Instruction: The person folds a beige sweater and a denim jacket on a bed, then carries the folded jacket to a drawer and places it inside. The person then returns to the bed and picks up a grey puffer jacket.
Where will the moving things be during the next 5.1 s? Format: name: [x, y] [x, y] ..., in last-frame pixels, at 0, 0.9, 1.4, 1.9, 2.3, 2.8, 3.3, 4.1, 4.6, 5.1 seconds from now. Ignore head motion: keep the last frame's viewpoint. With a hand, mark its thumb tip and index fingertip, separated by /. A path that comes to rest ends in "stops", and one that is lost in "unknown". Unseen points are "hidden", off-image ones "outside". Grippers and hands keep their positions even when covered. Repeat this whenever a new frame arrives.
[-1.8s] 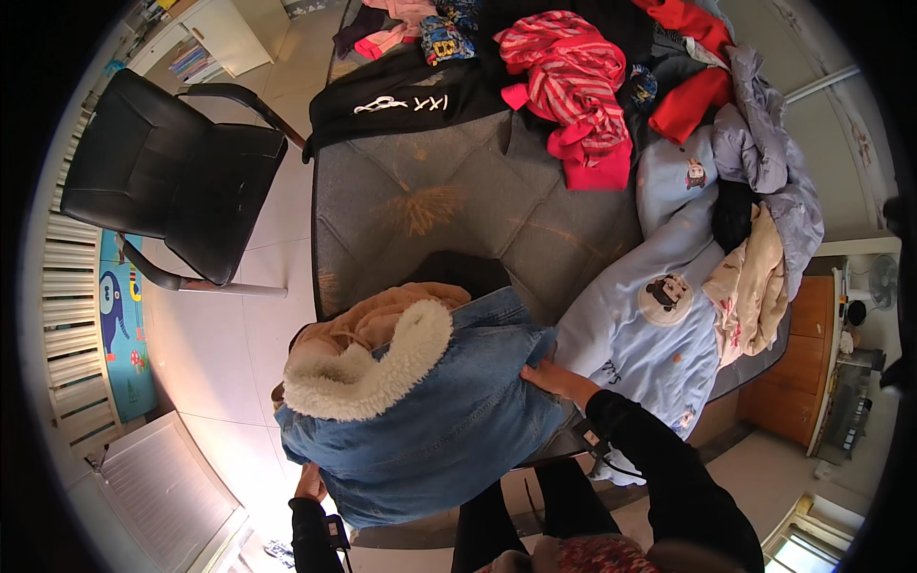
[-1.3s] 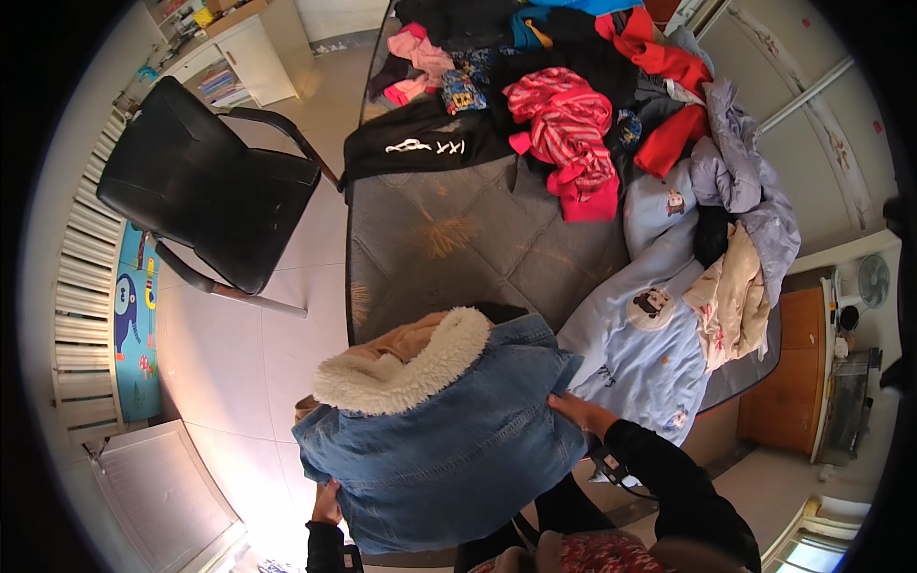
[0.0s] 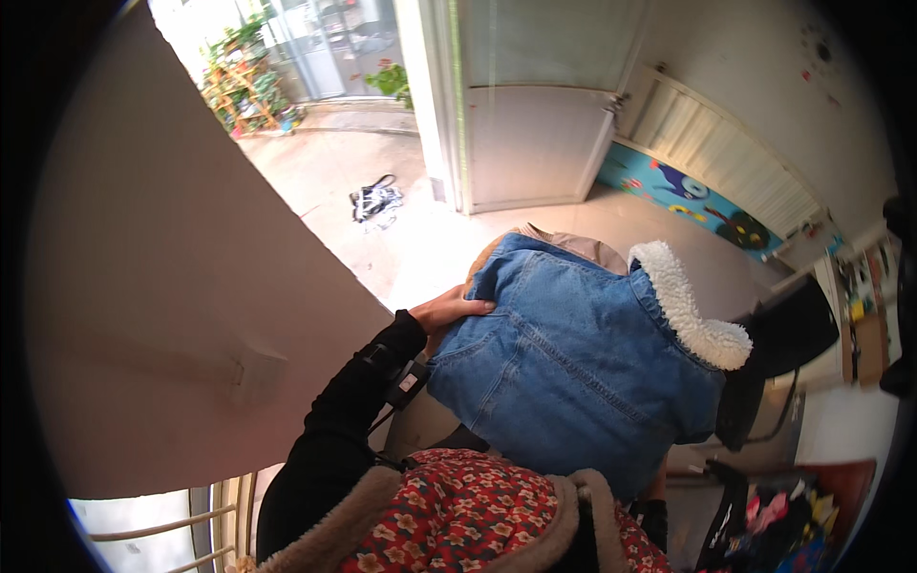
stack of folded clothes with fleece-collared denim jacket: [576, 361] [566, 300] [551, 294] [501, 295] [431, 269] [331, 251] [224, 318] [178, 463] [156, 502] [152, 542]
left hand: [495, 309]/[493, 288] [477, 316]/[469, 297] [475, 333]/[457, 313] [464, 359]/[442, 348] [413, 332]/[392, 326] [332, 315]/[322, 317] [236, 372]/[233, 377] [211, 502]/[216, 504] [183, 538]/[186, 538] [177, 565]/[182, 566]

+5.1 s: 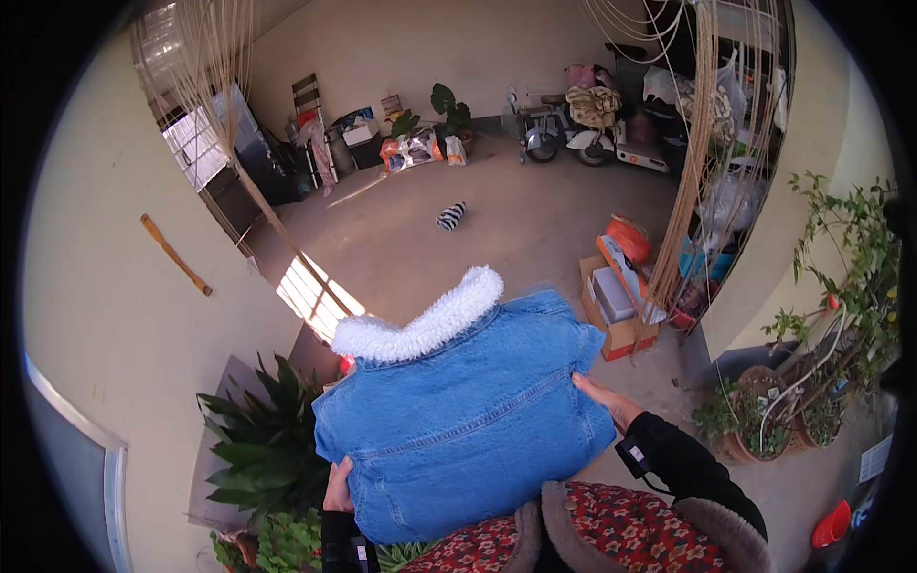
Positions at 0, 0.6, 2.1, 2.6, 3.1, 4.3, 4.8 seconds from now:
stack of folded clothes with fleece-collared denim jacket: [461, 413] [522, 174] [698, 94] [743, 98] [753, 104] [720, 84] [706, 88]
left hand: [348, 459]/[352, 442] [445, 186]/[447, 193] [685, 81]/[690, 90] [733, 87]/[738, 96] [741, 93]/[743, 98] [707, 71]/[706, 74] [692, 75]/[690, 78]
right hand: [574, 376]/[564, 374] [590, 162]/[588, 179] unknown

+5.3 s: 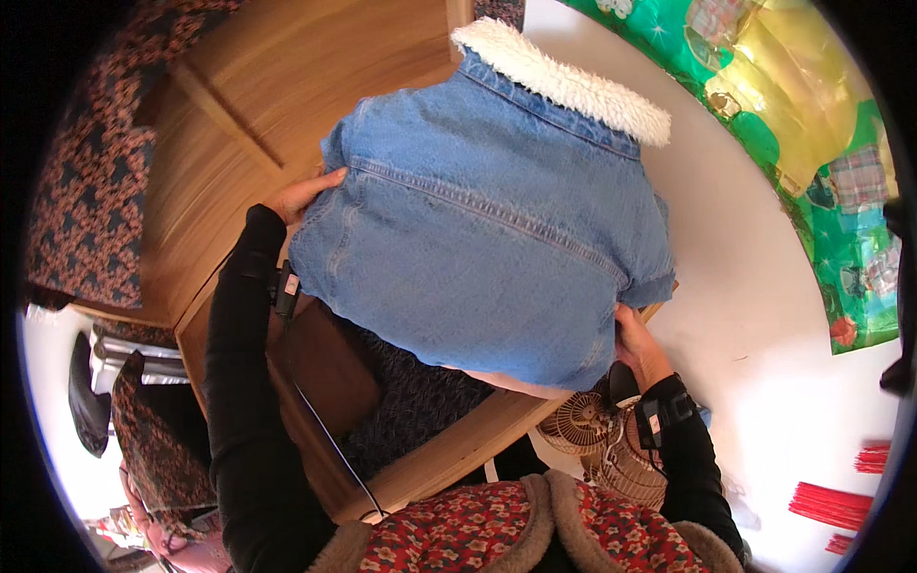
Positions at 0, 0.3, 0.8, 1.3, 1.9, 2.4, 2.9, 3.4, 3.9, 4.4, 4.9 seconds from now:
stack of folded clothes with fleece-collared denim jacket: [487, 229] [506, 270] [473, 272] [471, 276] [479, 264] [485, 260] [501, 267] [503, 274] [507, 265] [485, 263] [484, 269]
left hand: [347, 170]/[360, 173] [415, 187]/[411, 175] [350, 230]/[331, 227] [432, 313]/[425, 304] [439, 285]/[424, 277] [413, 310]/[435, 301] [472, 312]/[483, 307] [473, 330]/[484, 323] [436, 282]/[456, 281] [440, 277]/[415, 256] [488, 264]/[477, 223]
right hand: [606, 305]/[593, 291] [620, 367]/[613, 348] [525, 332]/[513, 270] [537, 313]/[525, 256] [493, 264]/[502, 210] [503, 259]/[508, 206] unknown

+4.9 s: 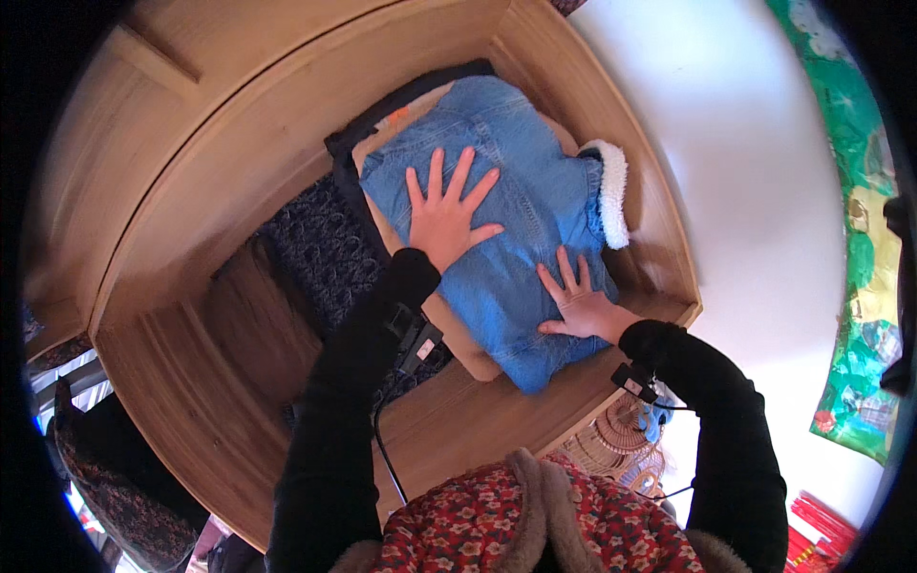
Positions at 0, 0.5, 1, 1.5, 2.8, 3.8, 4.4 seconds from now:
stack of folded clothes with fleece-collared denim jacket: [487, 226] [485, 221] [482, 222] [473, 223] [447, 369] hidden hidden
left hand: [501, 229]/[498, 172] [502, 222]/[501, 168] [504, 222]/[501, 170] [504, 289]/[482, 240] outside outside outside
right hand: [544, 332]/[540, 268] [551, 304]/[543, 250] [524, 276]/[539, 201] [523, 269]/[538, 195] [419, 406]/[395, 397] outside outside

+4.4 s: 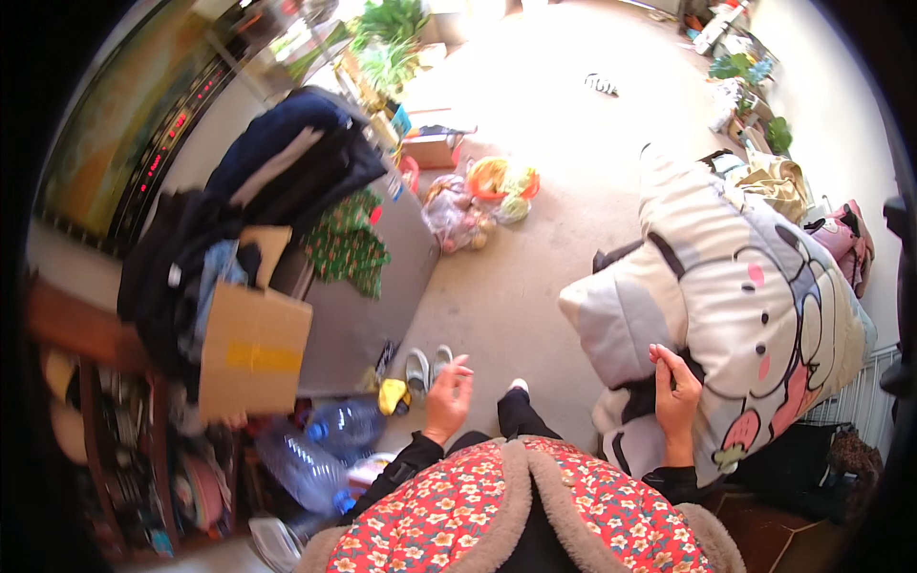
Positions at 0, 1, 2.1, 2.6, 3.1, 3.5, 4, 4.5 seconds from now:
left hand: [464, 377]/[460, 358] [481, 74]/[488, 75] [399, 20]/[398, 20] [388, 50]/[387, 51] [323, 57]/[323, 58] [277, 95]/[276, 95] [222, 129]/[223, 131] [198, 134]/[200, 134]
right hand: [661, 363]/[658, 350] [646, 90]/[646, 87] [602, 6]/[601, 9] outside [405, 0]/[403, 3] [339, 27]/[338, 29] [293, 46]/[292, 48] [264, 65]/[263, 66]

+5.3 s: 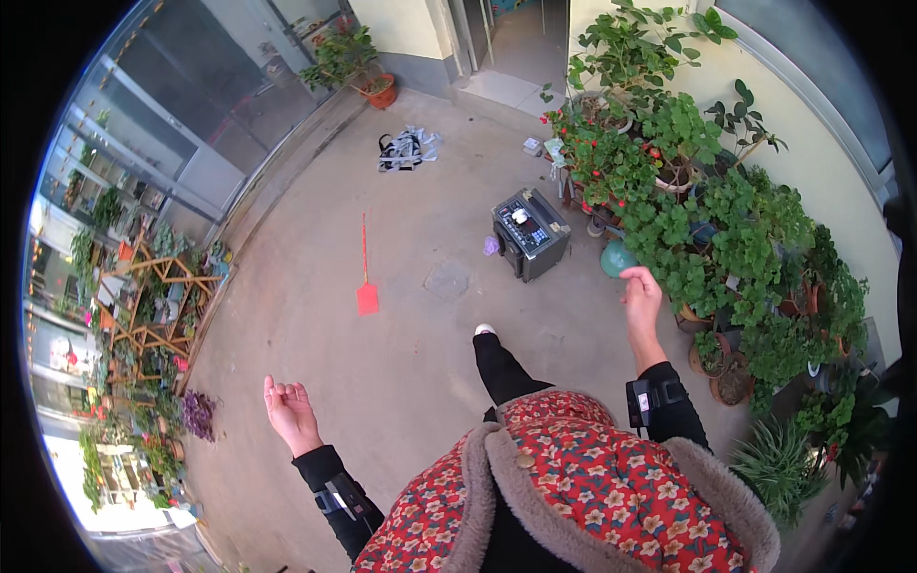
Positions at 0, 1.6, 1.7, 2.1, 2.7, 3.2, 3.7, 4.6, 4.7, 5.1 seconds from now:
left hand: [273, 393]/[270, 380] outside outside outside outside outside outside outside outside [715, 6]/[716, 8]
right hand: [632, 276]/[624, 275] [580, 7]/[576, 7] [587, 7]/[584, 7] [624, 27]/[625, 28] [675, 44]/[675, 46] [694, 49]/[695, 53] [689, 43]/[689, 46] [711, 44]/[711, 48] [700, 42]/[699, 44] [679, 40]/[680, 44]

